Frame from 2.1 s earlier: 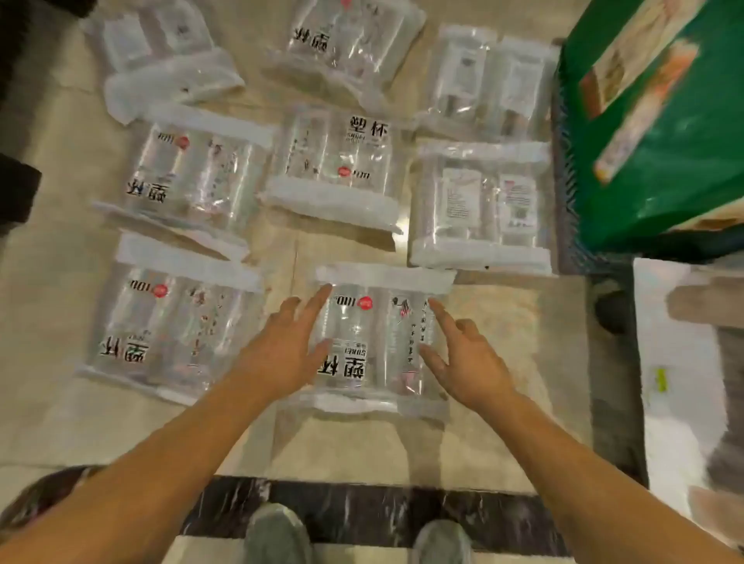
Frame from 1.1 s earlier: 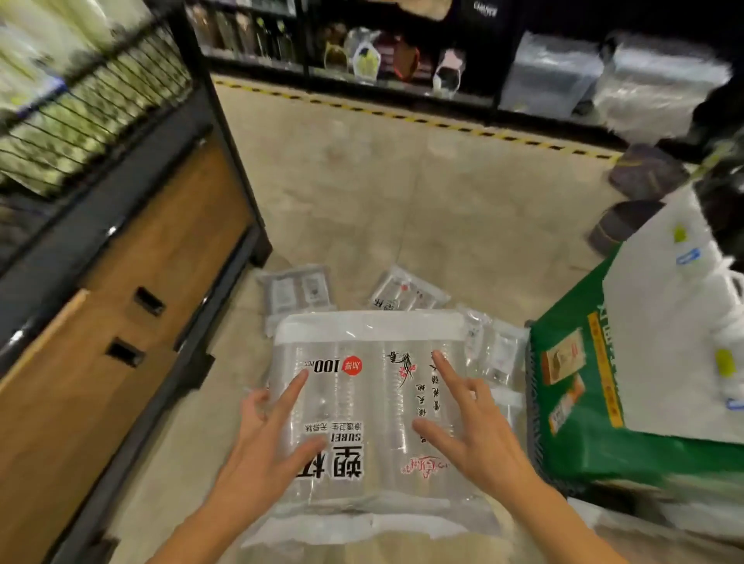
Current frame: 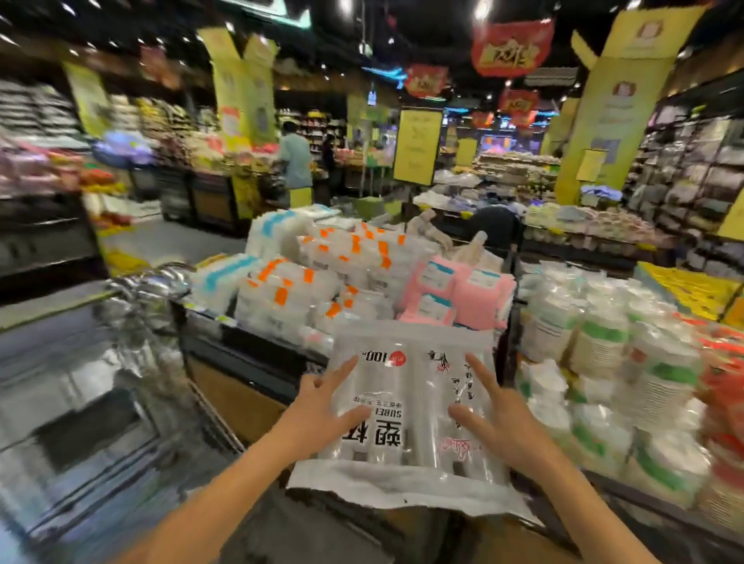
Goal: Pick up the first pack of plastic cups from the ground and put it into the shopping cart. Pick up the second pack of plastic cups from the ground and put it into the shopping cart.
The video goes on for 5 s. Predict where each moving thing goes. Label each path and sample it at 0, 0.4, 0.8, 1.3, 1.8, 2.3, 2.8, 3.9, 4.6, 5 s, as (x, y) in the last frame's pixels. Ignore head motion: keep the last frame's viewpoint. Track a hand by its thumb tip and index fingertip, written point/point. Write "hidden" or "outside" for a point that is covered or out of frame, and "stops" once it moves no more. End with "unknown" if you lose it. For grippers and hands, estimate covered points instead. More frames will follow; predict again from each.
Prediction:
clear pack of plastic cups: (409, 413) (170, 348) (76, 328) (68, 358) (81, 445) (105, 482) (104, 464) stops
left hand: (368, 402)/(352, 348) (144, 355)/(128, 323) (54, 344)/(18, 318) (43, 379)/outside (65, 465)/(33, 456) (90, 497)/(56, 493) (77, 434)/(73, 436) (274, 319)/(287, 315) unknown
right hand: (440, 401)/(459, 349) (212, 336)/(230, 299) (124, 319)/(137, 287) (100, 355)/(102, 327) (109, 434)/(107, 411) (138, 466)/(128, 440) (129, 412)/(134, 408) (319, 340)/(341, 337) unknown

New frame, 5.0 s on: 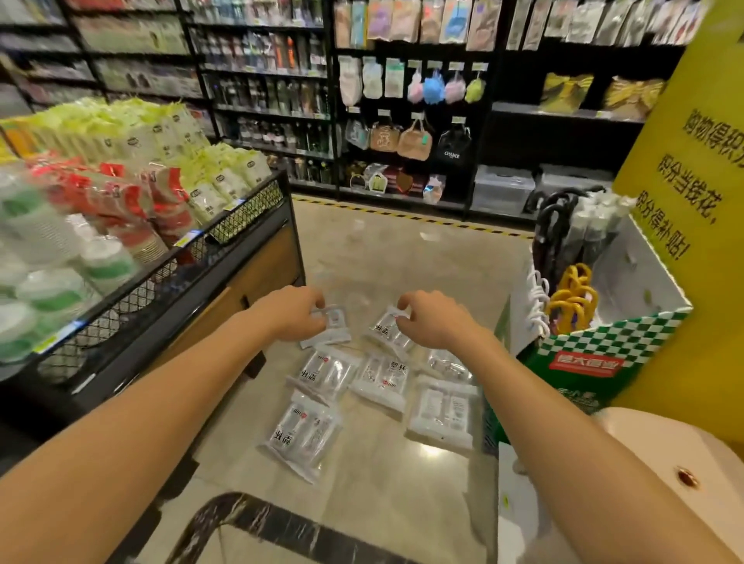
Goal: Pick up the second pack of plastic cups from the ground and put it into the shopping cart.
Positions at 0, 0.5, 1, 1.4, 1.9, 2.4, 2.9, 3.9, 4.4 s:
clear pack of plastic cups: (302, 434) (302, 434) (302, 434) (300, 430) (300, 406) (269, 267) (202, 154) outside hidden
left hand: (325, 315)/(321, 307) (270, 279)/(277, 266) (275, 362)/(284, 353) (286, 410)/(289, 395) (280, 389)/(283, 376) (243, 247)/(240, 232) (155, 125)/(144, 109) unknown
right hand: (394, 317)/(396, 304) (323, 290)/(331, 284) (316, 377)/(325, 372) (311, 428)/(326, 416) (310, 403)/(324, 386) (285, 254)/(299, 235) (223, 129)/(235, 104) outside unknown

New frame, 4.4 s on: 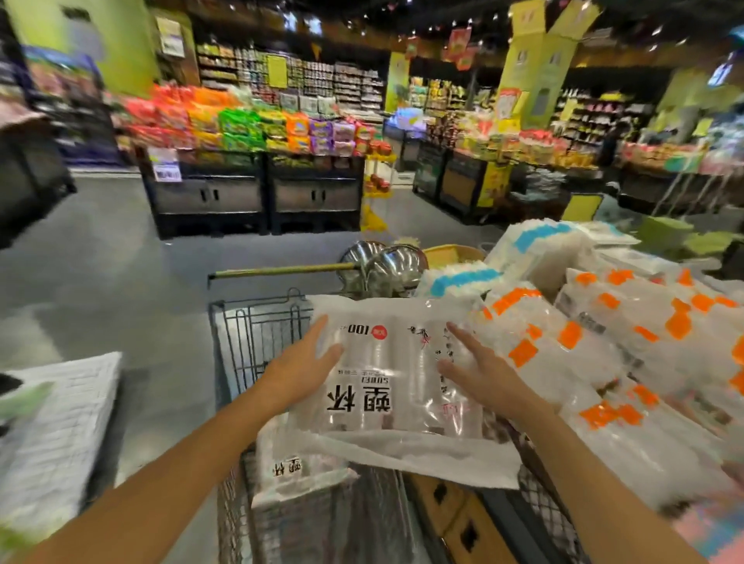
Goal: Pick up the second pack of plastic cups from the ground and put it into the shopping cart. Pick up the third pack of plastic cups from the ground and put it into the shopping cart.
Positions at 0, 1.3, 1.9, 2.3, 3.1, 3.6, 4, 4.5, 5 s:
clear pack of plastic cups: (398, 384) (297, 424) stops
left hand: (342, 344)/(325, 313) (270, 425)/(261, 409) (289, 370)/(281, 365) (343, 293)/(337, 289) outside unknown
right hand: (438, 359)/(448, 321) (317, 419)/(321, 393) (341, 359)/(344, 356) (386, 287)/(389, 290) outside unknown

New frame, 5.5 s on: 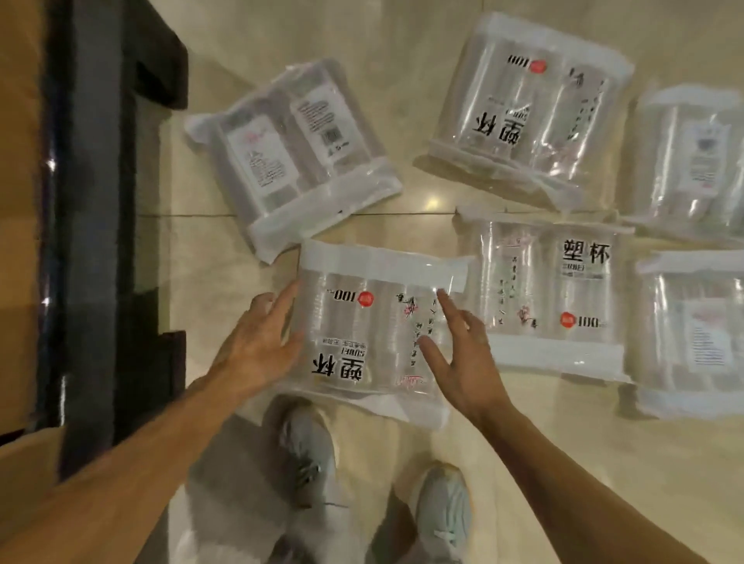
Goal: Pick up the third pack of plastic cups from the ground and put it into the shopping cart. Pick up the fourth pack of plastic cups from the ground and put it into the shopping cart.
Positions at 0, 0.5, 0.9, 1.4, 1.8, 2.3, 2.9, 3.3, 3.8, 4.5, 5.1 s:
clear pack of plastic cups: (372, 329) (372, 331) (346, 73) hidden hidden hidden hidden hidden hidden hidden hidden
left hand: (313, 324)/(316, 275) (319, 302)/(303, 256) unknown
right hand: (423, 335)/(443, 288) (415, 322)/(435, 280) unknown

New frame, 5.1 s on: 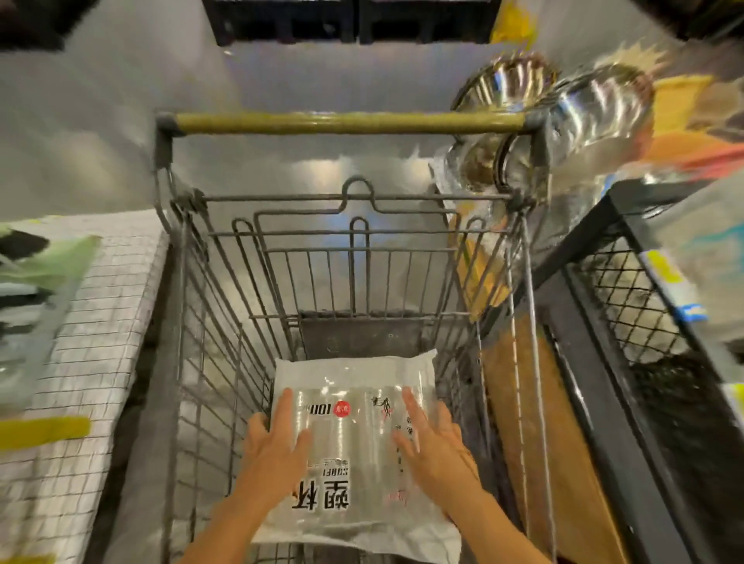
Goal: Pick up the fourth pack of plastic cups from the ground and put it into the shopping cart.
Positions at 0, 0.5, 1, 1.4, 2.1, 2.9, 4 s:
left hand: (309, 425)/(292, 382) outside/(473, 502) unknown
right hand: (393, 425)/(405, 384) outside unknown

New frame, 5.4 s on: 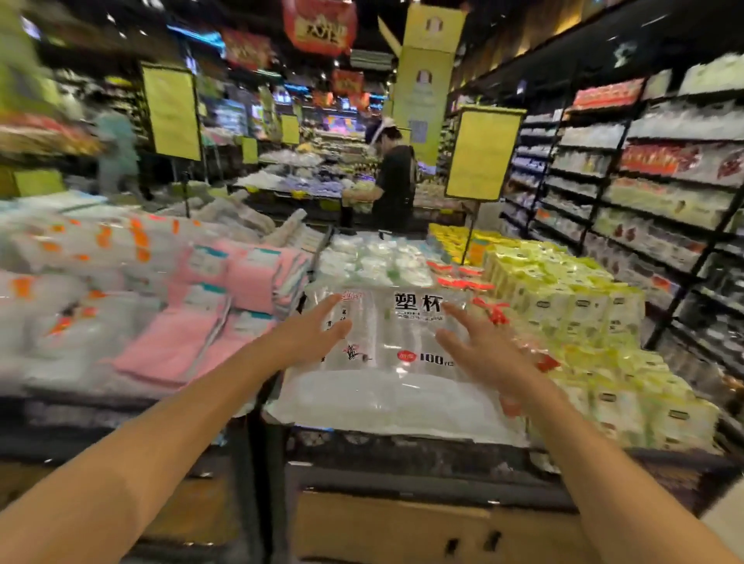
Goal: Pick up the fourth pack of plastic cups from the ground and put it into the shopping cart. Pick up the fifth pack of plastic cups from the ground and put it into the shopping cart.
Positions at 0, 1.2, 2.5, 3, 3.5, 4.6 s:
clear pack of plastic cups: (393, 361) outside outside outside outside hidden
left hand: (352, 320)/(342, 291) outside outside outside outside (160, 360)/(179, 348)
right hand: (435, 331)/(439, 301) outside unknown

